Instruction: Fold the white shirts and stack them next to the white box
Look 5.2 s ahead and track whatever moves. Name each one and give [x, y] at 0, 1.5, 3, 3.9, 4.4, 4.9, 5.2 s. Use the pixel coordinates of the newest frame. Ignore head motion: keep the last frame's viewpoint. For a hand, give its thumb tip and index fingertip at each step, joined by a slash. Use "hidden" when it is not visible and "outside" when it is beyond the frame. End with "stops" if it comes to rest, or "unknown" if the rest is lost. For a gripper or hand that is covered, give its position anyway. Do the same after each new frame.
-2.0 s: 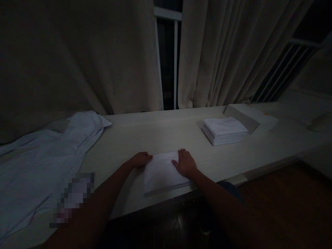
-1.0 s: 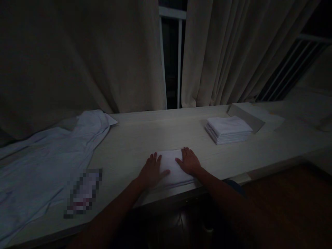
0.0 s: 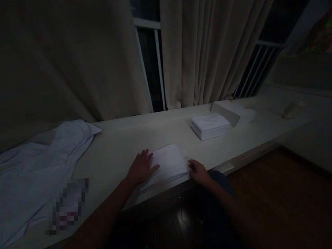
left hand: [159, 168]/[153, 156] [164, 182]/[159, 164] [159, 167]/[145, 160] [143, 187]/[139, 175] [146, 194]/[145, 183] [144, 194]/[140, 181] [127, 195]/[126, 185]
right hand: [191, 170]/[188, 161] [188, 175]/[182, 172] [164, 159]/[168, 149] [195, 151]/[193, 150] [188, 161]/[189, 161] stops

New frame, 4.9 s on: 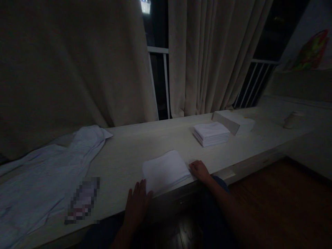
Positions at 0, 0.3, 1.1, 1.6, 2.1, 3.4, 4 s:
left hand: [149, 193]/[145, 181] [134, 192]/[133, 183] [156, 170]/[152, 164] [157, 175]/[151, 167] [158, 175]/[151, 167] [189, 189]/[185, 170] [165, 194]/[155, 180]
right hand: [190, 165]/[190, 167] [191, 164]/[190, 167] [160, 167]/[162, 161] [166, 163]/[169, 155] [177, 175]/[180, 164] [169, 159]/[173, 153] [166, 160]/[169, 152]

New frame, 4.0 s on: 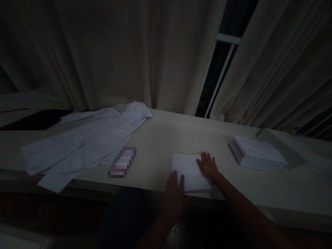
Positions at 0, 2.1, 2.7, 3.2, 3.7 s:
folded white shirt: [192, 172] [236, 173] [259, 144] stops
left hand: [188, 194]/[183, 175] [226, 181]/[218, 167] [252, 145]/[248, 143] [249, 144]/[244, 144] [247, 144]/[242, 145]
right hand: [197, 159]/[201, 153] [260, 178]/[254, 172] [278, 147]/[280, 147] [278, 150]/[281, 150] [284, 149]/[286, 150]

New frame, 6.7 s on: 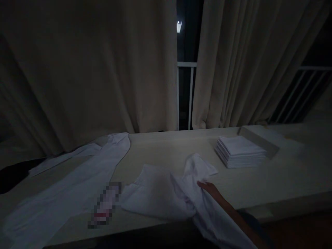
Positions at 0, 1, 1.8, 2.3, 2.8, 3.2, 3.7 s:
white long-sleeved collared shirt: [179, 195] [194, 192] [196, 191] [189, 189] [183, 204] [185, 209] [187, 202]
left hand: [229, 232]/[227, 220] [176, 155]/[178, 156] [178, 164]/[175, 169] [141, 156]/[140, 154] [156, 177]/[149, 176] [171, 191]/[172, 186] [169, 172]/[170, 173]
right hand: [200, 184]/[200, 185] [223, 154]/[217, 143] [228, 142]/[226, 143] [251, 167]/[247, 164] [204, 175]/[205, 175] [205, 185]/[203, 180] [207, 178]/[203, 157]

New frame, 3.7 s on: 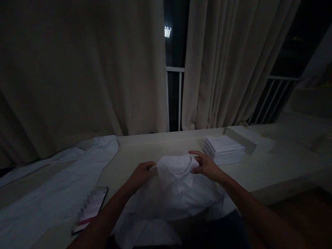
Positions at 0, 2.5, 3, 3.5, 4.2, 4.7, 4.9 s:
white long-sleeved collared shirt: [174, 197] hidden [162, 193] [166, 198] stops
left hand: [158, 171]/[159, 172] outside [131, 152]/[126, 159] [141, 161]/[138, 165] [165, 161]/[160, 156] [161, 165]/[159, 162] [160, 167]/[158, 161]
right hand: [192, 173]/[189, 155] [257, 94]/[250, 101] [194, 146]/[199, 149] [187, 156]/[188, 155] [167, 160]/[170, 154] [169, 159]/[172, 153] [171, 162]/[170, 159]

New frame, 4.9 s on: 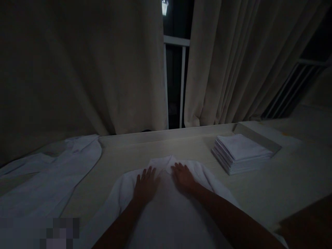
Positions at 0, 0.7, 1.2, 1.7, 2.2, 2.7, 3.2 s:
left hand: [159, 179]/[156, 169] [162, 191]/[164, 183] [162, 196]/[162, 186] [150, 245]/[141, 220] [159, 235]/[155, 212] outside/[178, 236] outside/[143, 224]
right hand: [174, 174]/[173, 168] [174, 187]/[169, 182] [171, 190]/[166, 181] [215, 220]/[214, 200] [185, 220]/[182, 206] [186, 221]/[184, 203] [184, 220]/[182, 202]

